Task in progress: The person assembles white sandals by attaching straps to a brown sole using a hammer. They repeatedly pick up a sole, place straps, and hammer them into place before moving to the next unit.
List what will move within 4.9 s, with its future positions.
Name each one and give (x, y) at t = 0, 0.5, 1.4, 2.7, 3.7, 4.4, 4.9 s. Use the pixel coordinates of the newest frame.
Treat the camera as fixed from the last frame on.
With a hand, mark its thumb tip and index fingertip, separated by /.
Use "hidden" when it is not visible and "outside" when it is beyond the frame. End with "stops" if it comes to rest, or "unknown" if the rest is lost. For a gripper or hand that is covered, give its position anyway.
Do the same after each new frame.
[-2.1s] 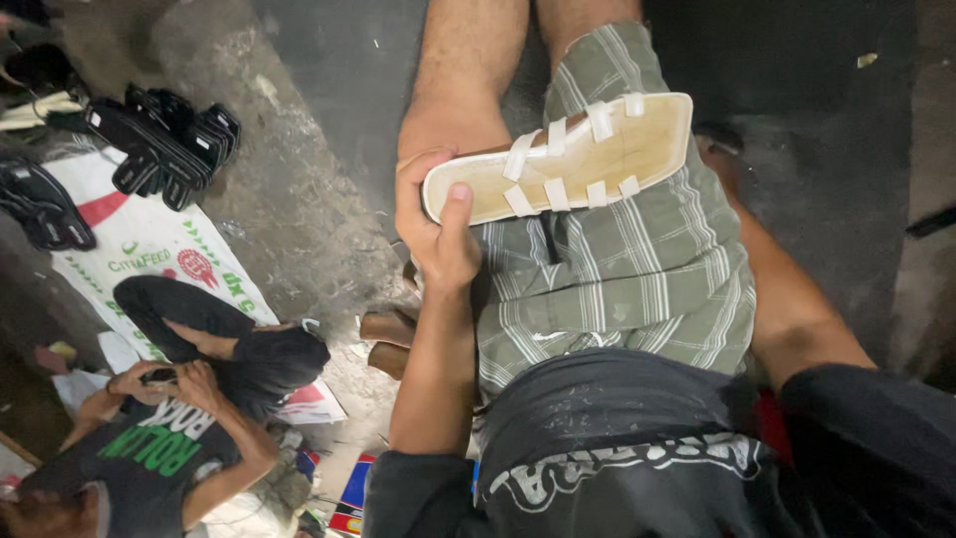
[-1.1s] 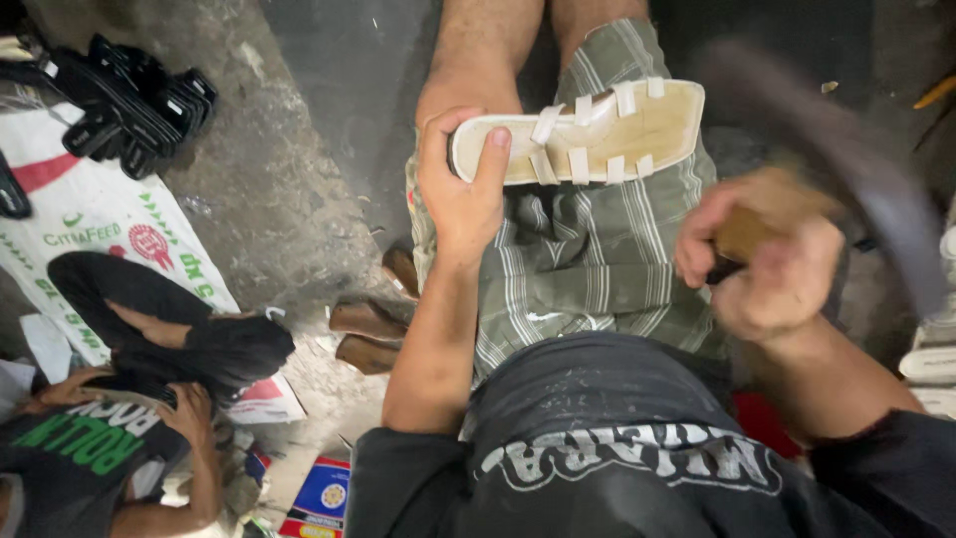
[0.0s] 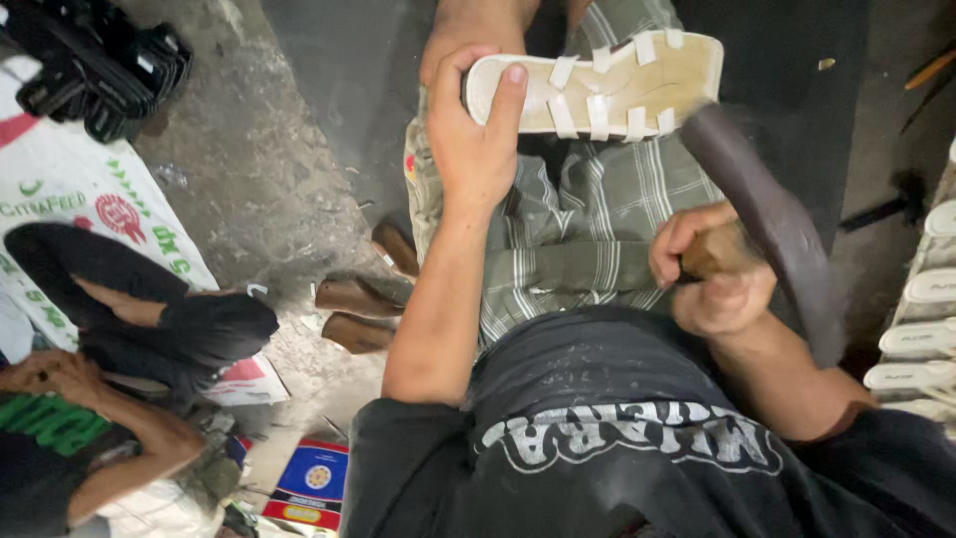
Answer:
wooden-handled hammer: (739, 232) (647, 168) (611, 161) (897, 140) (838, 127) (727, 168) (805, 214)
left hand: (515, 75)/(490, 59) (522, 75)/(497, 56) (525, 88)/(500, 69) (516, 97)/(491, 75) (516, 77)/(487, 61) stops
right hand: (722, 274)/(679, 241) (650, 211)/(635, 236) (623, 201)/(617, 228) (930, 174)/(798, 174) (842, 158)/(768, 189) (749, 204)/(699, 242) (770, 234)/(704, 247)

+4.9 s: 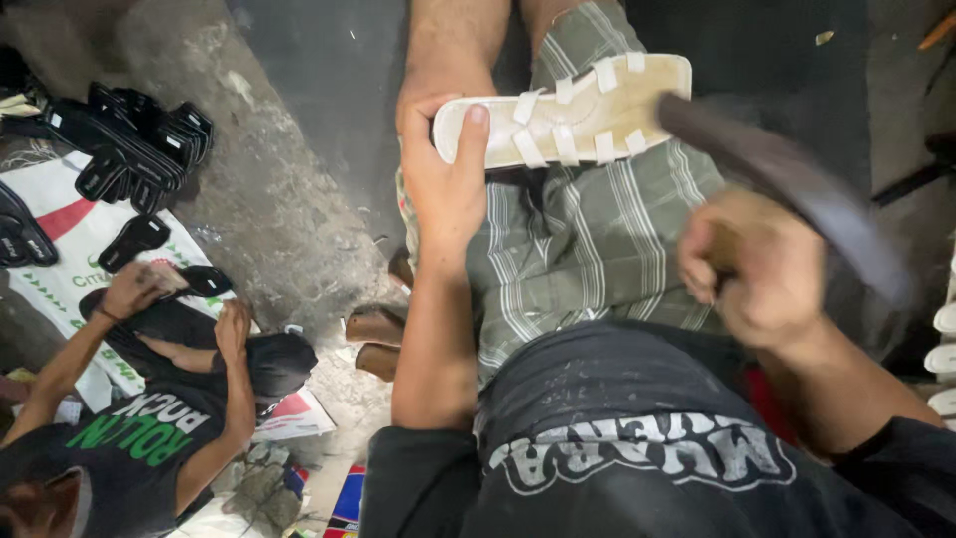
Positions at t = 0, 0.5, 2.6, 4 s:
white strappy sandal: (565, 117) (564, 121) (498, 204) (562, 264)
wooden-handled hammer: (762, 202) (649, 178) hidden hidden
brown wooden shoe last: hidden hidden (458, 239) (573, 270)
left hand: (476, 112)/(456, 101) (483, 109)/(463, 100) (346, 136)/(345, 146) (484, 257)/(475, 228)
right hand: (730, 225)/(677, 246) (662, 208)/(647, 226) outside (513, 255)/(502, 224)

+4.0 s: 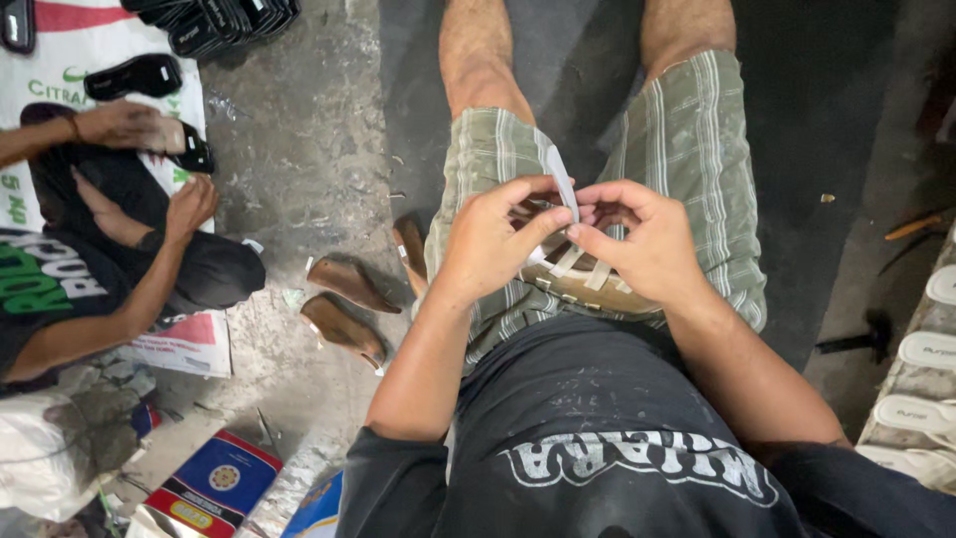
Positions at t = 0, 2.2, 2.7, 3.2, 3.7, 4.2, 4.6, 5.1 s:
white strappy sandal: (586, 284) (586, 284) (586, 284) (599, 226) (620, 213) (597, 219) (607, 220) (560, 209)
brown wooden shoe last: (597, 291) (597, 291) (605, 247) (612, 200) (631, 189) (623, 192) (618, 194) (593, 225)
grey metal shank strip: (563, 185) (551, 227) (606, 185) (653, 219) (604, 221) (598, 219) (613, 226) hidden
left hand: (564, 214)/(561, 186) (533, 225)/(538, 202) (600, 200)/(606, 154) (542, 212)/(527, 184) (573, 214)/(529, 178) (582, 220)/(537, 186) (557, 203)/(529, 182) (447, 238)/(538, 151)

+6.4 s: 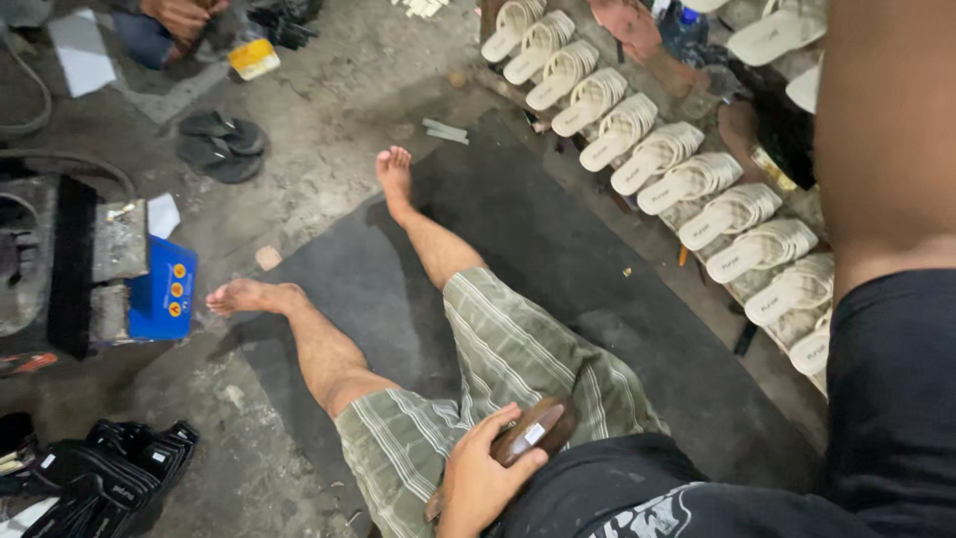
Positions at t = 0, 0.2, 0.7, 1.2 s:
brown wooden shoe last: (533, 433) (506, 452) outside hidden
left hand: (538, 461)/(511, 410) (502, 467)/(476, 425) outside (357, 378)/(332, 373)
right hand: outside outside (596, 307)/(596, 302) (546, 208)/(550, 206)

